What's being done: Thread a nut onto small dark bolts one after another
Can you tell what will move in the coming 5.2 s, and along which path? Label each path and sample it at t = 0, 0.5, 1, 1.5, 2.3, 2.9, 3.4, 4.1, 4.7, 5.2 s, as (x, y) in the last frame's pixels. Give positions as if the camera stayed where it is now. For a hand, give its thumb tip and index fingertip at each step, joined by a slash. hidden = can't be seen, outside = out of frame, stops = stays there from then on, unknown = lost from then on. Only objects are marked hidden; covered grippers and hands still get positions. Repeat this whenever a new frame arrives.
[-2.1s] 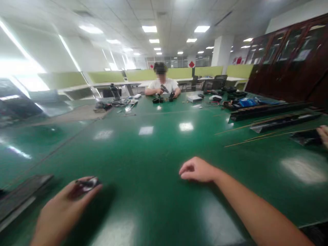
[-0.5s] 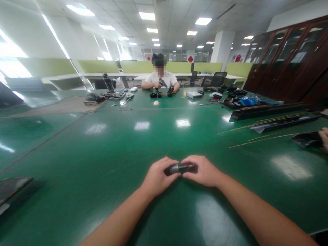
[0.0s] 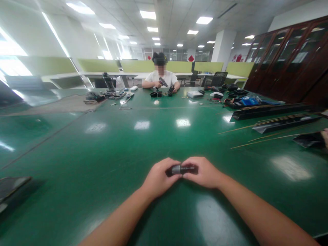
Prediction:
right hand: (185, 176)/(182, 170) (184, 175)/(181, 170) (185, 177)/(181, 171) (184, 177)/(182, 171) (185, 176)/(181, 162) (187, 174)/(183, 167) (186, 173)/(183, 170) stops

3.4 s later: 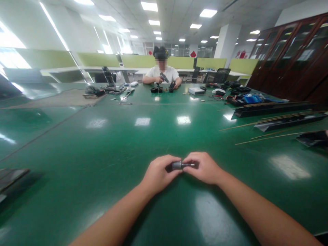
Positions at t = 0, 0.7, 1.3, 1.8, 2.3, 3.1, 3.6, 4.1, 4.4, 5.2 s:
dark metal bolt with a silver cylindrical collar: (178, 165) (178, 165) (178, 165) (177, 164) (177, 164) (176, 163) (175, 162) stops
left hand: (181, 170)/(181, 162) (180, 170)/(180, 162) (180, 170)/(179, 161) (179, 169)/(179, 160) (179, 169)/(179, 160) (178, 168)/(179, 159) (177, 167)/(178, 158) (176, 166)/(177, 157) stops
right hand: (185, 169)/(182, 166) (185, 169)/(182, 167) (186, 168)/(183, 166) (187, 168)/(184, 166) (187, 167)/(184, 165) (188, 165)/(187, 164) (189, 164)/(187, 163) (190, 163)/(189, 162) stops

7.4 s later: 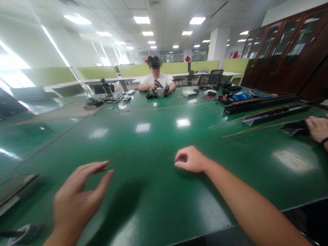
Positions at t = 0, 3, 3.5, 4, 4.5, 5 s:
dark metal bolt with a silver cylindrical collar: (24, 234) (107, 165) (164, 157) (164, 160) (164, 160) (166, 159)
left hand: (119, 171)/(119, 163) (124, 164)/(120, 159) (169, 161)/(168, 155) (168, 164)/(171, 157) (169, 163)/(170, 158) (171, 165)/(170, 158)

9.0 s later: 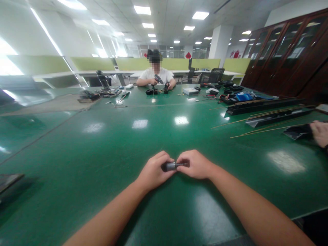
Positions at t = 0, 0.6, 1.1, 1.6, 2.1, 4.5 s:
dark metal bolt with a silver cylindrical collar: (172, 166) (171, 165) (170, 163) (169, 162) (168, 162) outside
left hand: (175, 169)/(173, 165) (173, 168)/(172, 164) (171, 167)/(171, 162) (171, 165)/(170, 161) (170, 165)/(170, 160) (131, 178)/(131, 169)
right hand: (179, 168)/(178, 167) (180, 168)/(179, 166) (181, 166)/(181, 165) (183, 164)/(182, 163) stops

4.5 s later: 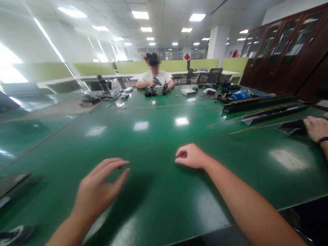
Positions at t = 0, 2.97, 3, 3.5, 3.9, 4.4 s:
dark metal bolt with a silver cylindrical collar: (13, 235) (85, 175) (97, 169) (169, 158) stops
left hand: (126, 174)/(126, 165) (104, 172)/(99, 165) (104, 172)/(99, 165) (173, 162)/(176, 156) (172, 162)/(173, 154) (174, 162)/(171, 154)
right hand: (176, 161)/(177, 160) (176, 165)/(176, 161) (176, 165)/(176, 161) (177, 166)/(177, 164) stops

